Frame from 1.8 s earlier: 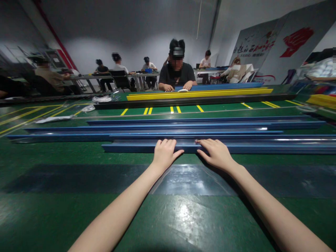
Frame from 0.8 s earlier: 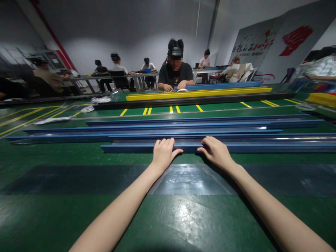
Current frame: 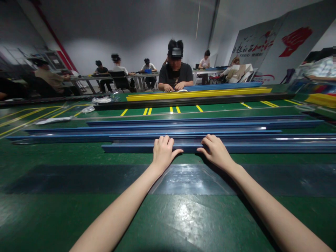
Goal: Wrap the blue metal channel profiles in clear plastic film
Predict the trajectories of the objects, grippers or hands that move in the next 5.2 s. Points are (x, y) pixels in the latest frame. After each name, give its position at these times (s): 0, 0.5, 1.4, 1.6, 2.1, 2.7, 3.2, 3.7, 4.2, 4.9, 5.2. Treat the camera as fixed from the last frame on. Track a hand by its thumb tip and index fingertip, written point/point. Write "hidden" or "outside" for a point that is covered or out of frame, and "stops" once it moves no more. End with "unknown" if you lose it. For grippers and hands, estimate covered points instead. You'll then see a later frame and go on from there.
blue metal channel profile: (231, 146) (231, 146) (231, 146) (231, 146) (233, 146) (234, 146) (233, 147) (240, 147) (246, 146) stops
left hand: (182, 151)/(173, 146) (182, 151)/(173, 147) (182, 150)/(173, 146) (183, 151)/(174, 146) (182, 151)/(174, 146) (180, 149)/(175, 147) (177, 147)/(178, 148) (180, 149)/(182, 146) (181, 149)/(175, 146) (182, 148)/(175, 146) (172, 141)/(170, 146)
right hand: (197, 148)/(201, 147) (197, 149)/(201, 147) (198, 148)/(201, 147) (198, 148)/(201, 147) (197, 148)/(195, 148) (193, 148)/(196, 148) (194, 146)/(201, 149) (202, 146)/(209, 149) (211, 145)/(217, 148) (210, 147)/(216, 148) (209, 147)/(214, 149)

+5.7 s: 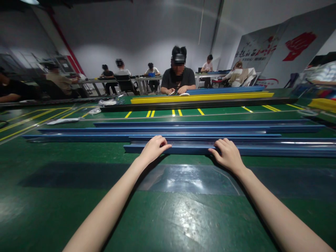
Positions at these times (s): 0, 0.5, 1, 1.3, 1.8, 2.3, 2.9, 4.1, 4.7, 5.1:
blue metal channel profile: (246, 149) (239, 148) (235, 148) (235, 148) (234, 148) (232, 148) (229, 149) (230, 149) (228, 150) (227, 150)
left hand: (171, 146)/(166, 148) (167, 150)/(163, 148) (168, 149)/(164, 148) (168, 149)/(164, 147) (165, 151)/(160, 147) (159, 151)/(154, 147) (160, 151)/(154, 148) (160, 151)/(149, 149) (156, 155)/(151, 151) (148, 154)/(146, 148)
right hand: (209, 149)/(214, 151) (203, 150)/(208, 150) (183, 150)/(185, 149) (175, 148)/(179, 147) (174, 148)/(178, 147) (174, 148)/(178, 147) (174, 148)/(178, 147) (174, 149)/(178, 148) (173, 151)/(175, 149) (171, 152)/(172, 149)

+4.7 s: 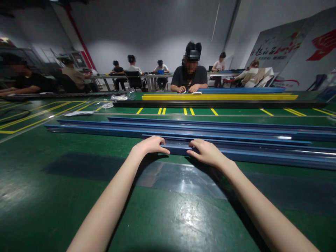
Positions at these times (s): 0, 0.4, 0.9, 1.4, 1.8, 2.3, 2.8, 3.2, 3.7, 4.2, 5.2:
blue metal channel profile: (253, 155) (250, 155) (248, 155) (240, 154) (235, 154) (233, 154) (241, 155) (255, 155) (270, 158) (274, 158) (239, 155)
left hand: (170, 153)/(164, 149) (162, 152)/(158, 146) (155, 151)/(151, 145) (153, 151)/(149, 147) (150, 152)/(146, 146) (148, 153)/(144, 147) (168, 151)/(166, 146) (183, 154)/(179, 149) (204, 150)/(197, 148) (211, 142)/(208, 141) (168, 139)/(169, 138)
right hand: (188, 151)/(189, 149) (186, 152)/(186, 148) (186, 152)/(186, 149) (181, 152)/(182, 150) (172, 150)/(174, 149) (166, 149)/(167, 148) (181, 150)/(181, 149) (213, 153)/(212, 150) (216, 153)/(218, 152) (233, 146)/(229, 146) (227, 146)/(232, 143)

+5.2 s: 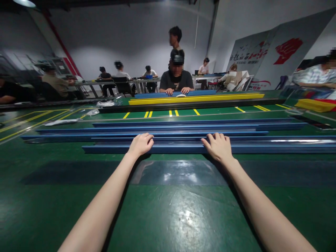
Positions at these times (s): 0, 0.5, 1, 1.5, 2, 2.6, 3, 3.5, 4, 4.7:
blue metal channel profile: (213, 147) (207, 147) (204, 148) (202, 147) (202, 144) (200, 140) (199, 137) stops
left hand: (152, 139)/(154, 138) (181, 139)/(180, 139) (174, 139)/(174, 140) (164, 137)/(165, 136) (160, 135)/(160, 135) (158, 132)/(158, 133) (157, 129)/(156, 130) (157, 128)/(156, 129) (158, 128)/(156, 129) (160, 130)/(158, 131)
right hand: (203, 141)/(209, 138) (196, 139)/(202, 139) (202, 140)/(203, 134) (197, 138)/(198, 134) (195, 136)/(200, 136) (193, 133)/(197, 133) (190, 130)/(194, 130) (192, 128)/(194, 129) (193, 129)/(194, 129) (197, 128)/(196, 130)

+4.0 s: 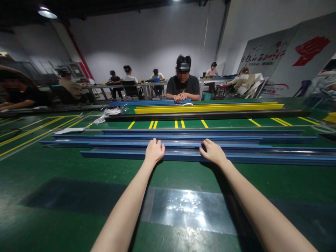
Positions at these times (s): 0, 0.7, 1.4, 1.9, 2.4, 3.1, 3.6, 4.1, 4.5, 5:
blue metal channel profile: (207, 135) (207, 135) (207, 135) (205, 139) (205, 137) (207, 139) (203, 160) (201, 168) (198, 168) (197, 163)
left hand: (163, 144)/(160, 145) (164, 147)/(162, 147) (171, 134)/(169, 134) (179, 141)/(177, 130) (179, 139)/(176, 128) (174, 148)/(170, 131) (170, 175)/(166, 153) (165, 181)/(163, 159) (165, 179)/(163, 158) (164, 173)/(162, 153)
right hand: (200, 147)/(202, 147) (205, 147)/(204, 149) (200, 136)/(201, 139) (195, 141)/(196, 131) (195, 139)/(195, 127) (197, 146)/(196, 128) (195, 176)/(195, 153) (189, 182)/(190, 160) (186, 180)/(190, 160) (183, 173)/(188, 155)

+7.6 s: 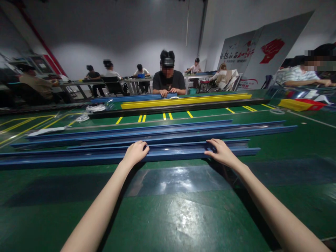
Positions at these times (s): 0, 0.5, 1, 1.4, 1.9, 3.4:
blue metal channel profile: (144, 146) (130, 147) (121, 148) (117, 148) (122, 147) (122, 147)
blue metal channel profile: (134, 155) (119, 157) (111, 157) (107, 157) (106, 156) (120, 155)
left hand: (147, 146)/(148, 147) (174, 143)/(174, 143) (165, 144)/(166, 144) (161, 144)/(162, 144) (162, 143)/(163, 147) (170, 142)/(169, 144)
right hand: (204, 152)/(206, 142) (185, 153)/(188, 142) (170, 154)/(175, 143) (182, 152)/(185, 142) (191, 153)/(193, 141) (199, 149)/(201, 139)

